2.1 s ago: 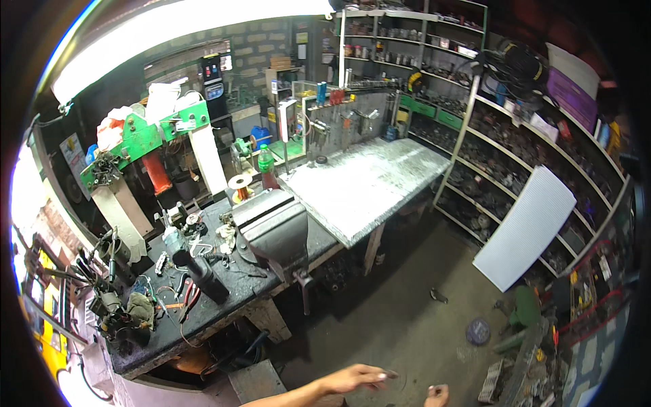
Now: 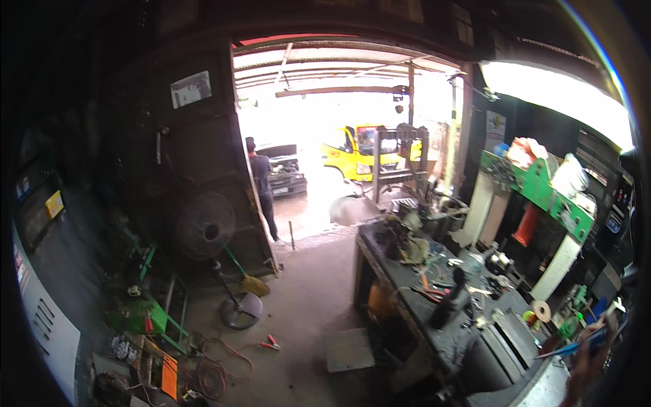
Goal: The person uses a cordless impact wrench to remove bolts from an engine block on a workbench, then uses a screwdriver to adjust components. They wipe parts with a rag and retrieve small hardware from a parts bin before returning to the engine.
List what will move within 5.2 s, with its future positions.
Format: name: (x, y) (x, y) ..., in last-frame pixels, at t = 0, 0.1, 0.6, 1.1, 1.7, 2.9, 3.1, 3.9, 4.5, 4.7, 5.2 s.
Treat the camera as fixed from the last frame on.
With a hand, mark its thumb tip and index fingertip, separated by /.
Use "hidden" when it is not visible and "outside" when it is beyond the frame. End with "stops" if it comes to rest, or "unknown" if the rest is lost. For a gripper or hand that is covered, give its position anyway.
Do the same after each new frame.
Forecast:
blue-handled screwdriver: (570, 348) (501, 354) (332, 286) hidden hidden hidden hidden (388, 194) (395, 194) (395, 194) (396, 189)
small metal engine block: (413, 249) (413, 249) (413, 249) (413, 249) (413, 249) (413, 249) (413, 249) (413, 249) (408, 242) (408, 240) (407, 230)
black pedestal fan: (206, 226) (206, 226) (206, 226) (219, 227) (218, 245) hidden hidden hidden hidden hidden hidden
left hand: outside (299, 396)/(299, 398) (254, 291)/(252, 290) (229, 199)/(223, 195) (219, 234)/(221, 225) (352, 221)/(354, 221) (374, 225)/(382, 225) (385, 226)/(399, 217) (386, 230)/(407, 219) stops
right hand: (565, 339)/(584, 314) (513, 346)/(531, 323) (333, 279)/(338, 266) (306, 246)/(308, 236) (309, 220)/(312, 215) (371, 207)/(380, 202) (382, 206)/(389, 204) (383, 196)/(388, 189) (391, 197)/(395, 189) (391, 197)/(395, 190) (387, 190)/(392, 186)

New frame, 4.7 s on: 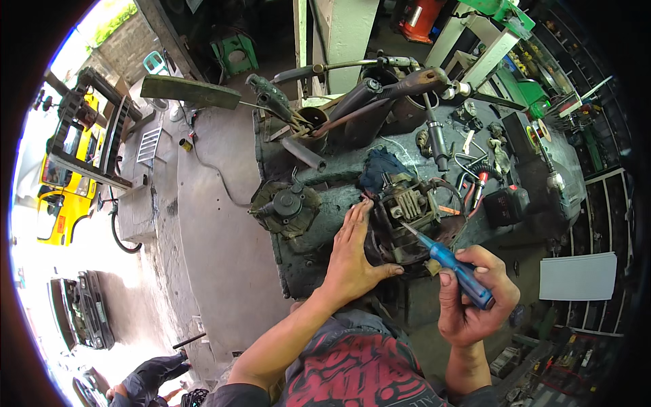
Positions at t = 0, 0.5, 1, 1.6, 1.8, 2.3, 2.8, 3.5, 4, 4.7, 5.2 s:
blue-handled screwdriver: (448, 260) (423, 249) (409, 220) (416, 218) (415, 218) (412, 217) (424, 219) (422, 219) (419, 237) (415, 247) (424, 256)
small metal engine block: (407, 219) (410, 220) (416, 222) (410, 208) (410, 208) (410, 208) (410, 208) (417, 202) (419, 205) (416, 206) (406, 214)
dark blue rag: (381, 168) (381, 168) (381, 168) (381, 168) (381, 168) (394, 166) (359, 179) (393, 213) (394, 222) (397, 226) (387, 182)
left hand: (397, 270)/(365, 202) (402, 271)/(374, 197) (412, 278)/(385, 199) (376, 183)/(372, 158) (362, 197)/(358, 175) (385, 185)/(389, 171) (351, 170)/(360, 167) (408, 171)/(396, 187) (408, 174)/(403, 186) (408, 176)/(399, 186) (384, 142)/(378, 148)
right hand: (441, 275)/(478, 270) (422, 286)/(443, 274) (464, 287)/(439, 281) (469, 275)/(434, 285) (469, 278)/(432, 285) (456, 282)/(429, 286) (471, 283)/(431, 293) (488, 279)/(441, 285) (478, 299)/(436, 296) (440, 319)/(431, 311) (413, 307)/(440, 284)

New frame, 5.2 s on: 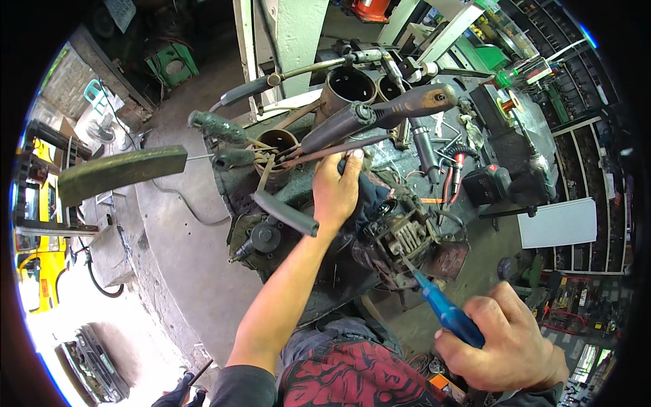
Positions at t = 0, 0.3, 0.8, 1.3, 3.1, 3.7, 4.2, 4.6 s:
blue-handled screwdriver: (439, 303) (440, 304) (441, 290) (442, 300) (424, 313) (430, 315) hidden hidden
small metal engine block: (405, 242) (403, 242) (397, 259) (404, 257) (406, 254) (409, 253) (428, 267) (425, 284)
dark blue rag: (367, 191) (353, 186) (341, 193) stops
left hand: (362, 154)/(354, 159) (351, 176)/(337, 154) (356, 264)/(350, 251) (396, 263)/(387, 256) (398, 256)/(387, 252) (402, 249)/(388, 244) (399, 248)/(388, 249) (397, 257)/(385, 260)
right hand: (436, 353)/(459, 330) (440, 337)/(449, 315) (455, 327)/(455, 297) (451, 322)/(456, 291) (440, 336)/(436, 320) (464, 317)/(439, 323) (434, 343)/(409, 359) (438, 332)/(435, 335)

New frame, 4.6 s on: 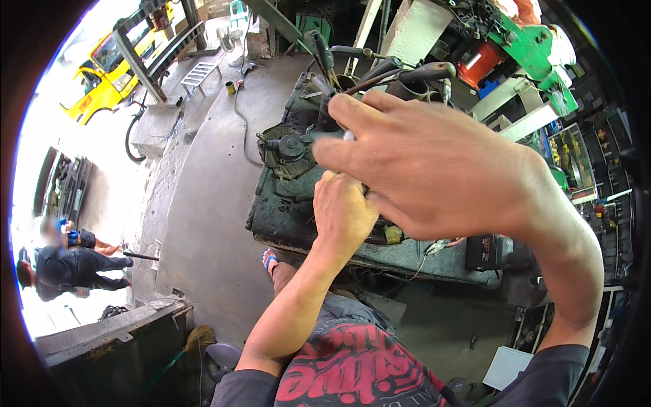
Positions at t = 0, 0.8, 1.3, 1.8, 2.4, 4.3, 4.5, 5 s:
blue-handled screwdriver: hidden hidden hidden hidden (531, 207) (472, 225) (452, 235) (433, 236)
small metal engine block: (384, 228) (390, 227) (393, 227) (400, 216) (389, 194) stops
left hand: (375, 189)/(364, 188) (383, 185)/(373, 159) (375, 183)/(367, 173) (377, 183)/(366, 178) (362, 186)/(357, 190) (313, 201)/(312, 194) (301, 213)/(299, 205) (318, 224)/(317, 214)
right hand: (371, 177)/(366, 156) (364, 194)/(340, 161) (380, 190)/(362, 162) (381, 177)/(369, 153) (549, 217)/(551, 210) (468, 237)/(478, 239) (441, 250)/(448, 250) (422, 254)/(426, 250)

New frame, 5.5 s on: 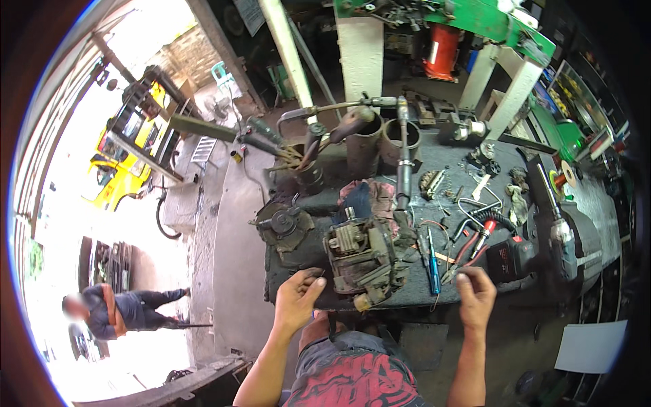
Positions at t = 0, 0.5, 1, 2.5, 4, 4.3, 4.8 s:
small metal engine block: (361, 259) (361, 259) (361, 259) (370, 258) (300, 253) (305, 254) (350, 272)
dark blue rag: (355, 205) (355, 205) (355, 205) (371, 213) (297, 206) (304, 205) (361, 208)
left hand: (323, 281)/(321, 273) (315, 251)/(321, 265) (345, 208)/(339, 210) (370, 202)/(367, 208) (308, 217)/(312, 208) (313, 213)/(319, 203) (345, 219)/(362, 212)
right hand: (463, 276)/(463, 275) (436, 263)/(426, 283) (412, 305)/(372, 303) (404, 292)/(384, 278) (351, 304)/(395, 279) (362, 295)/(392, 272) (420, 304)/(416, 283)

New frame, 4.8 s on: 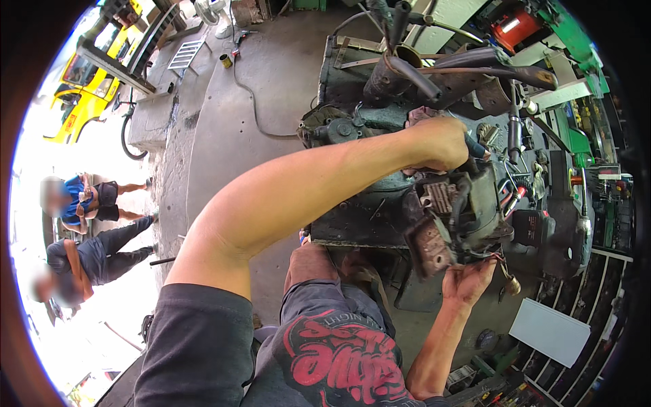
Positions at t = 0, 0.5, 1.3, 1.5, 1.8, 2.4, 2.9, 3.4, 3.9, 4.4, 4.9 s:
small metal engine block: (456, 214) (473, 209) (457, 214) (454, 212) (453, 206) (453, 209) (454, 184) (464, 189) (488, 210) (493, 227) (488, 213)
dark blue rag: (474, 147) (466, 150) (452, 155) (447, 155) (444, 150) (440, 148) (442, 120) (445, 123) (480, 140) (499, 175) (497, 151)
left hand: (454, 152)/(460, 148) (463, 161)/(461, 158) (444, 155)/(422, 157) (442, 156)/(420, 154) (440, 153)/(419, 152) (433, 151)/(418, 153) (436, 125)/(424, 123) (439, 123)/(423, 118) (471, 143)/(456, 135) (482, 180)/(482, 165) (488, 164)/(476, 158)
right hand: (495, 254)/(485, 231) (494, 249)/(474, 230) (465, 255)/(434, 242) (455, 252)/(430, 244) (455, 247)/(426, 240) (455, 244)/(429, 244) (465, 216)/(440, 208) (464, 214)/(449, 216) (455, 234)/(453, 233) (463, 257)/(464, 243) (536, 245)/(545, 243)

